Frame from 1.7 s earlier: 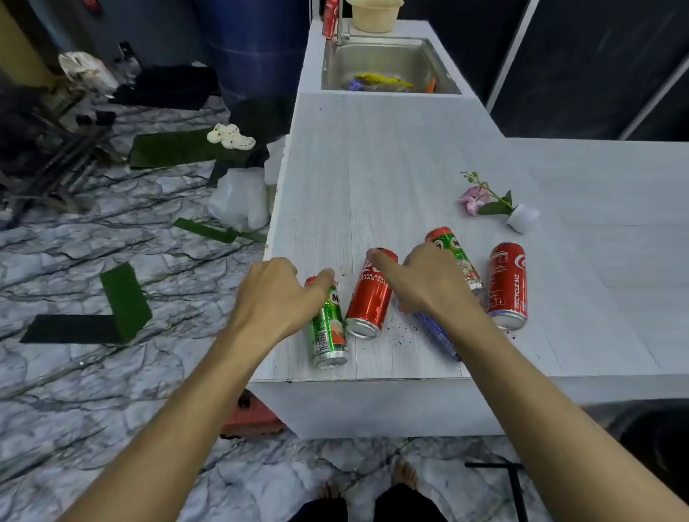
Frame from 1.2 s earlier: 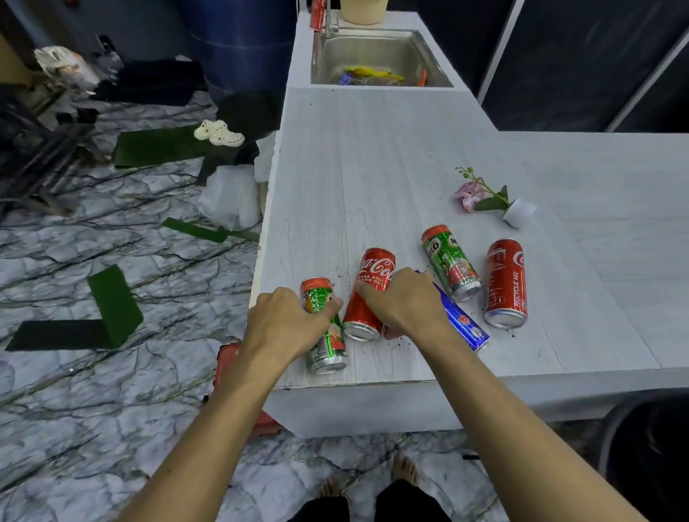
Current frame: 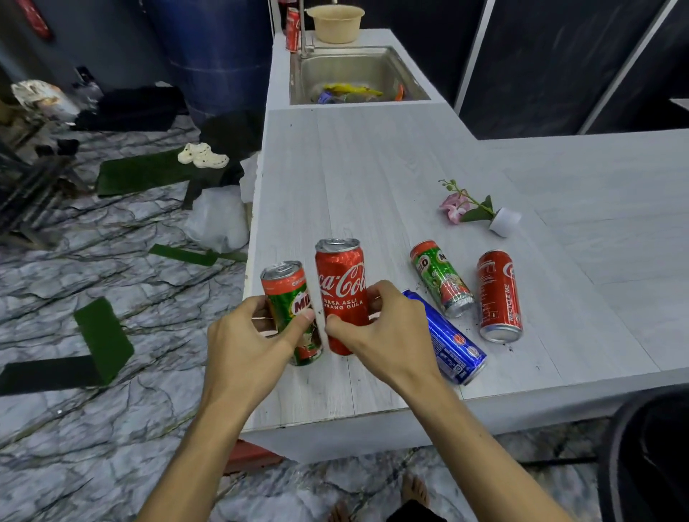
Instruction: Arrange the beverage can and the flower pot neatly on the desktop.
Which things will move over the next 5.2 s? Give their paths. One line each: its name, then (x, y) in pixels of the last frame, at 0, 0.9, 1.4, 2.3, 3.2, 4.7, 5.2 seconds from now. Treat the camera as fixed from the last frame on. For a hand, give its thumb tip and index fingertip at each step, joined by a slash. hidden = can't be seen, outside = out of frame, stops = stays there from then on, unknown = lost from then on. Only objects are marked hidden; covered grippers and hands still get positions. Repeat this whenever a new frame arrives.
green Milo can: (292, 312) (454, 188) (557, 164) (587, 153) (585, 158) stops
red Coca-Cola can: (342, 294) (507, 189) (608, 167) (624, 152) (614, 156) stops
left hand: (309, 312)/(292, 304) (476, 203)/(452, 173) (579, 177)/(550, 154) (608, 159)/(580, 141) (606, 163)/(579, 148) (603, 192)/(571, 173) (552, 239)/(525, 202)
right hand: (325, 317)/(358, 294) (491, 217)/(520, 175) (589, 189)/(620, 157) (610, 165)/(635, 149) (602, 169)/(625, 154) (623, 186)/(642, 181) (565, 228)/(589, 215)

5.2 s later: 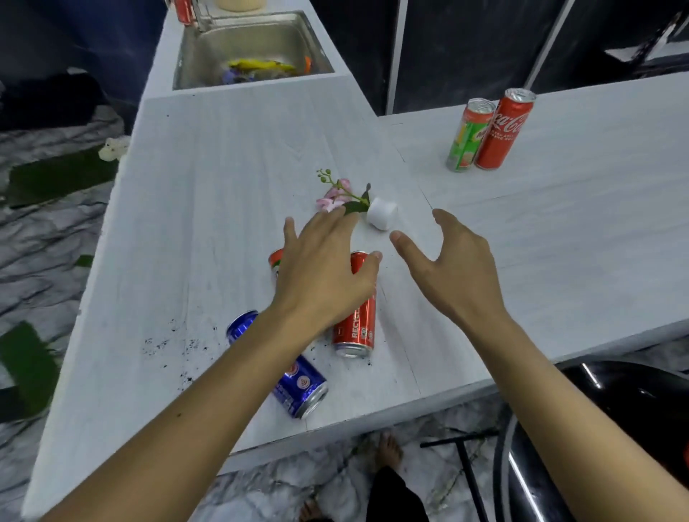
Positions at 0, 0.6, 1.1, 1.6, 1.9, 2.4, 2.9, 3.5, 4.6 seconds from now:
blue Pepsi can: (282, 369) (282, 369) (272, 368) (279, 362) (273, 361) (288, 315) (390, 232) (481, 152) (489, 148)
red Coca-Cola can: (356, 312) (356, 312) (353, 306) (356, 303) (359, 305) (377, 283) (455, 217) (538, 143) (523, 148)
left hand: (383, 244)/(360, 201) (289, 333)/(252, 304) (270, 339)/(236, 379) (278, 332)/(256, 365) (277, 339)/(261, 364) (309, 328)/(274, 299) (416, 244)/(381, 208) (504, 161)/(468, 131) (508, 156)/(478, 136)
right hand: (399, 229)/(438, 207) (327, 296)/(375, 280) (328, 291)/(374, 282) (332, 296)/(371, 282) (339, 302)/(368, 300) (356, 304)/(392, 270) (433, 240)/(473, 206) (510, 167)/(555, 137) (505, 162)/(534, 145)

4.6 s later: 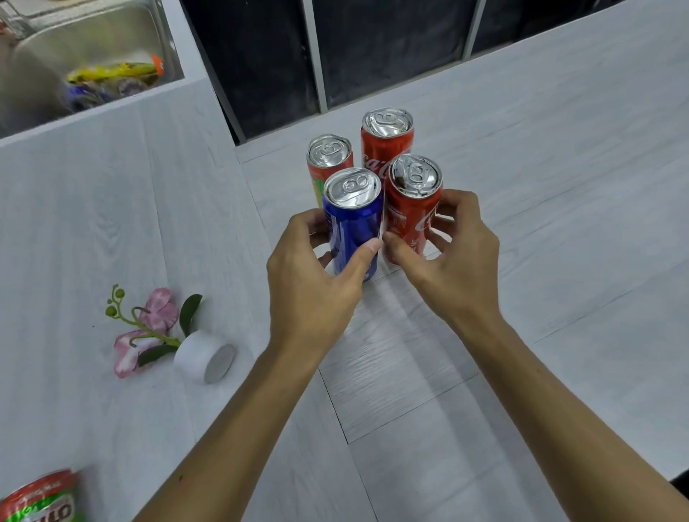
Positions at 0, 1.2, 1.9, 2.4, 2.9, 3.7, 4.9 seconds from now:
green Milo can: (43, 503) (43, 503) (43, 503) (43, 503) outside outside (430, 271)
left hand: (377, 243)/(330, 208) (358, 297)/(320, 255) outside/(84, 492) outside outside outside (336, 403)/(321, 316)
right hand: (386, 237)/(429, 198) (400, 277)/(449, 235) outside/(223, 441) outside outside outside (392, 302)/(446, 250)

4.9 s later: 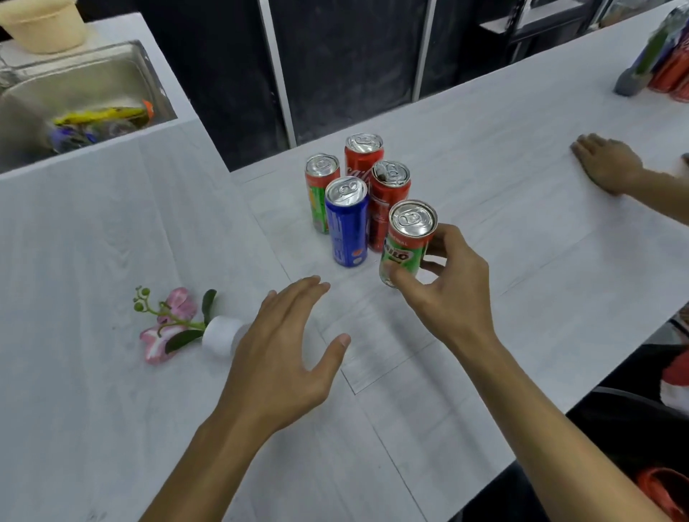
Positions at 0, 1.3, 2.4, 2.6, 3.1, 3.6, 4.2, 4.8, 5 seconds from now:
small white pot with pink flowers: (205, 332) (205, 332) (205, 332) (205, 332) (185, 333) (205, 307) (269, 236) (276, 233) (276, 233)
left hand: (348, 336)/(330, 278) (361, 336)/(342, 283) (97, 461)/(93, 392) (109, 446)/(105, 382) (147, 437)/(148, 389) (165, 425)/(164, 377) (221, 354)/(216, 316) (226, 343)/(222, 308) (225, 342)/(221, 308)
right hand: (381, 266)/(415, 226) (398, 294)/(436, 259) (126, 423)/(170, 340) (157, 391)/(182, 325) (214, 347)/(211, 341) (198, 342)/(220, 319) (255, 259)/(273, 241) (263, 253)/(278, 246) (264, 252)/(280, 245)

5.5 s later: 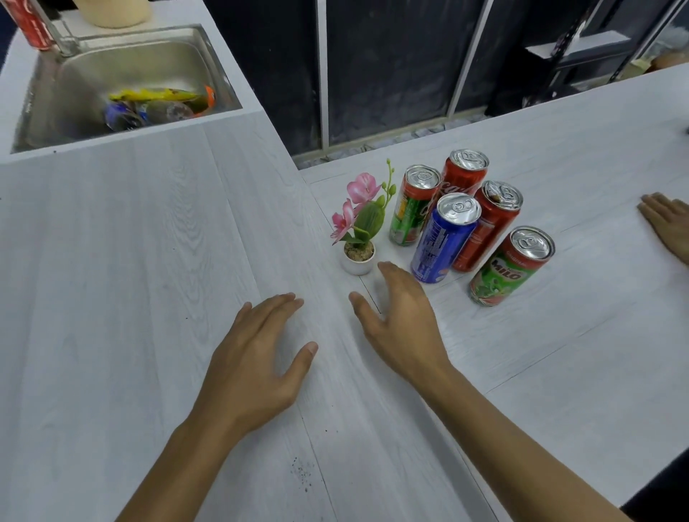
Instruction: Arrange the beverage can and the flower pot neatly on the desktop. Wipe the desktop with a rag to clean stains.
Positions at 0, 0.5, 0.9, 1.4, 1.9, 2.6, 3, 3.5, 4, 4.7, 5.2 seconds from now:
left hand: (315, 346)/(302, 296) (338, 374)/(325, 316) outside/(438, 444) outside outside outside outside outside outside outside outside
right hand: (353, 291)/(381, 259) (354, 369)/(367, 315) outside/(502, 466) outside outside outside outside outside outside outside outside

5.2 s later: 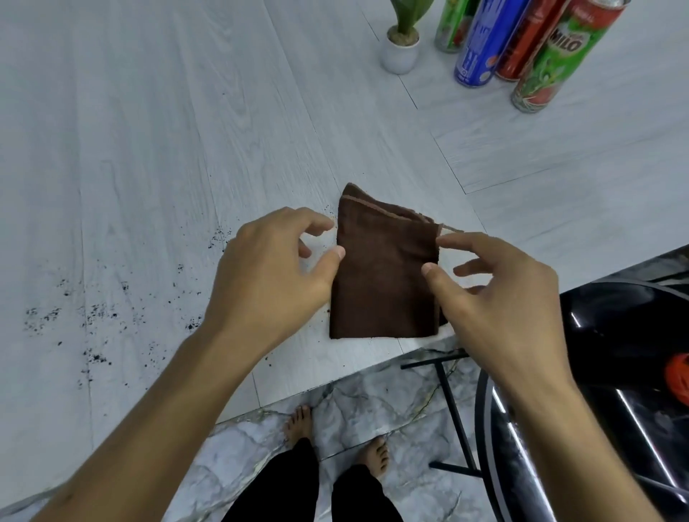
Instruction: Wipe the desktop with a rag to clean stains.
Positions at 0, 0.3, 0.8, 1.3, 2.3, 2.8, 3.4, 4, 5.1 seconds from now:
brown folded rag: (385, 269) (377, 270) (379, 265) (350, 227) (380, 310) (331, 225) (196, 291) (324, 337) (118, 336)
left hand: (341, 244)/(334, 216) (299, 221)/(304, 188) (251, 176)/(284, 144) (248, 161)/(280, 127) (235, 173)/(270, 141) (218, 162)/(253, 132) (191, 166)/(228, 142) (173, 189)/(210, 162) (126, 182)/(161, 158)
right hand: (431, 260)/(436, 233) (394, 255)/(411, 219) (342, 235)/(383, 204) (318, 200)/(348, 169) (347, 277)/(398, 253) (297, 197)/(333, 169) (149, 279)/(179, 234) (293, 305)/(351, 276) (63, 327)/(89, 274)

